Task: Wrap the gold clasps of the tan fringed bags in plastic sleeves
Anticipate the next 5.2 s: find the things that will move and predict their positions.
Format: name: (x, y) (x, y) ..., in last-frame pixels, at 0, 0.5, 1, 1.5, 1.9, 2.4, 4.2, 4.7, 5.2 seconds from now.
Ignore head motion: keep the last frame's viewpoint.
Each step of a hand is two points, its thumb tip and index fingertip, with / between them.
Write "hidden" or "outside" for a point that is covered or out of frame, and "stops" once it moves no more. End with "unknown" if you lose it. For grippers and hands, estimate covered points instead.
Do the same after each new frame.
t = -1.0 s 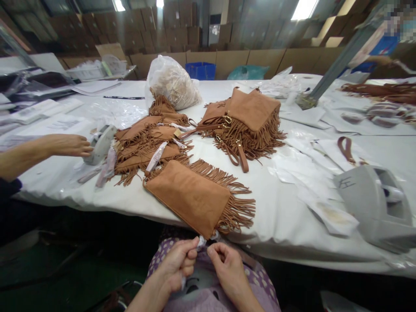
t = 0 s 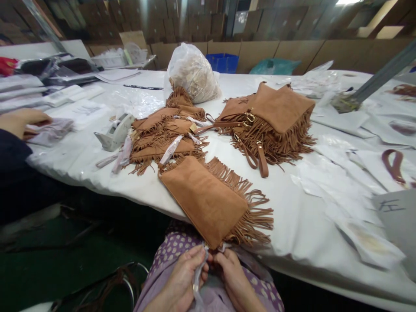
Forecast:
tan fringed bag: (208, 199) (206, 198) (203, 195) (202, 195) (204, 194) (207, 191) (161, 92) (171, 107) (171, 107)
tan fringed bag: (282, 107) (282, 107) (282, 107) (282, 107) (282, 107) (282, 107) (282, 107) (282, 107) (277, 119)
translucent plastic sleeve: (198, 276) (199, 257) (200, 256) (200, 253) (199, 248) (191, 248) (149, 148) stops
left hand: (210, 250)/(209, 252) (203, 244)/(204, 240) (197, 256)/(205, 245) (192, 258)/(202, 245) (191, 256)/(197, 243) (168, 241)/(178, 240) (129, 66)/(106, 56) (188, 195)/(189, 186) (186, 192)/(189, 184)
right hand: (210, 254)/(208, 256) (203, 241)/(201, 245) (203, 235)/(203, 249) (203, 235)/(205, 249) (201, 232)/(204, 245) (211, 224)/(208, 243) (287, 209)/(281, 208) (297, 134)/(293, 139) unknown

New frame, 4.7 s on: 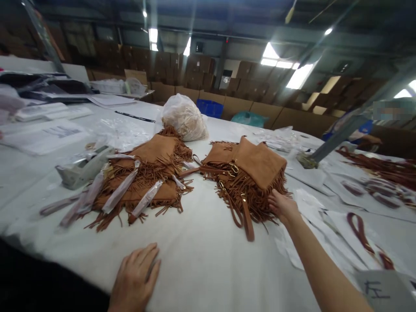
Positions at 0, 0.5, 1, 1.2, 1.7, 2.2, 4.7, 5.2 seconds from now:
tan fringed bag: (260, 163) (257, 179) (251, 211) (218, 256) (222, 272) (224, 285) hidden hidden
left hand: (157, 266)/(160, 251) (155, 261)/(161, 248) (132, 266)/(150, 253) outside outside outside unknown

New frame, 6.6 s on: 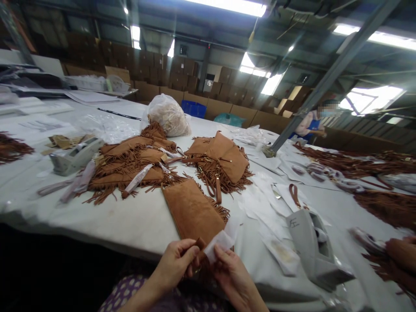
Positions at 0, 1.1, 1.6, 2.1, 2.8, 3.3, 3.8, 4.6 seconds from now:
tan fringed bag: (194, 215) (195, 214) (196, 214) (199, 220) (190, 203) (192, 203) (191, 206) (189, 210)
translucent plastic sleeve: (220, 242) (217, 241) (223, 246) (232, 241) (246, 234) (226, 229) (199, 254) (141, 306)
left hand: (200, 244)/(198, 259) (202, 253)/(207, 252) (208, 253)/(205, 224) (185, 244)/(199, 227) (209, 245)/(215, 245) (208, 242)/(208, 247) (155, 257)/(163, 284) (155, 284)/(151, 288)
right hand: (215, 244)/(211, 245) (214, 245)/(206, 243) (209, 255)/(208, 252) unknown

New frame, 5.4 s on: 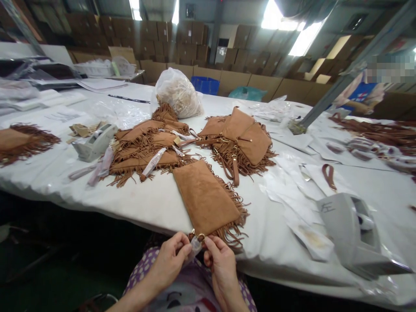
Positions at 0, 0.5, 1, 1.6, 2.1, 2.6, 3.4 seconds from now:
translucent plastic sleeve: (192, 250) (193, 248) (194, 248) (176, 261) (176, 262) (184, 256) (194, 245)
left hand: (193, 244)/(190, 251) (195, 238)/(190, 246) (201, 234)/(194, 240) (185, 230)/(185, 242) (190, 250)/(189, 261) (187, 246)/(189, 262) (187, 256)/(196, 254)
right hand: (204, 236)/(204, 239) (210, 242)/(208, 232) (209, 240)/(208, 230) (195, 240)/(196, 240) (195, 238)/(195, 242) (187, 250)/(189, 257) (192, 242)/(194, 258)

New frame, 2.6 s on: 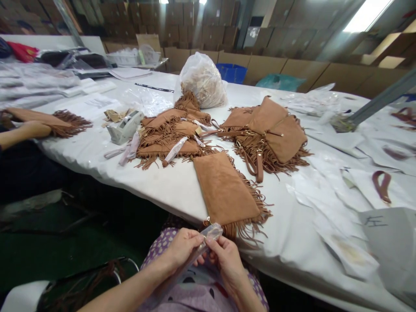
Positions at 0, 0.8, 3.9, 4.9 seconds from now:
translucent plastic sleeve: (203, 243) (213, 234) (215, 241) (212, 241)
left hand: (206, 234)/(206, 249) (206, 243)/(215, 243) (214, 243)/(208, 259) (210, 246)/(212, 252)
right hand: (206, 237)/(207, 244) (212, 231)/(212, 246) outside (212, 241)/(215, 256)

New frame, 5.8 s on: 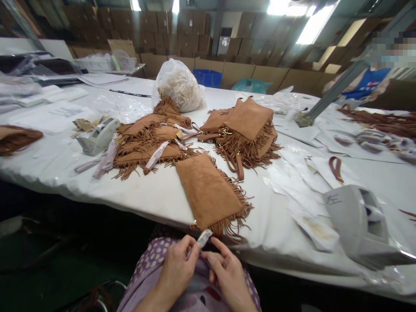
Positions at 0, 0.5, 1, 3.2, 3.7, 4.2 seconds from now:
translucent plastic sleeve: (201, 242) (203, 246) (190, 269) hidden hidden hidden
left hand: (198, 243)/(199, 251) (200, 252)/(199, 251) (199, 238)/(197, 233) unknown
right hand: (209, 248)/(211, 237) (205, 236)/(205, 241) (201, 239)/(199, 241) (314, 189)/(311, 194) (311, 188)/(311, 190) (300, 188)/(300, 190)

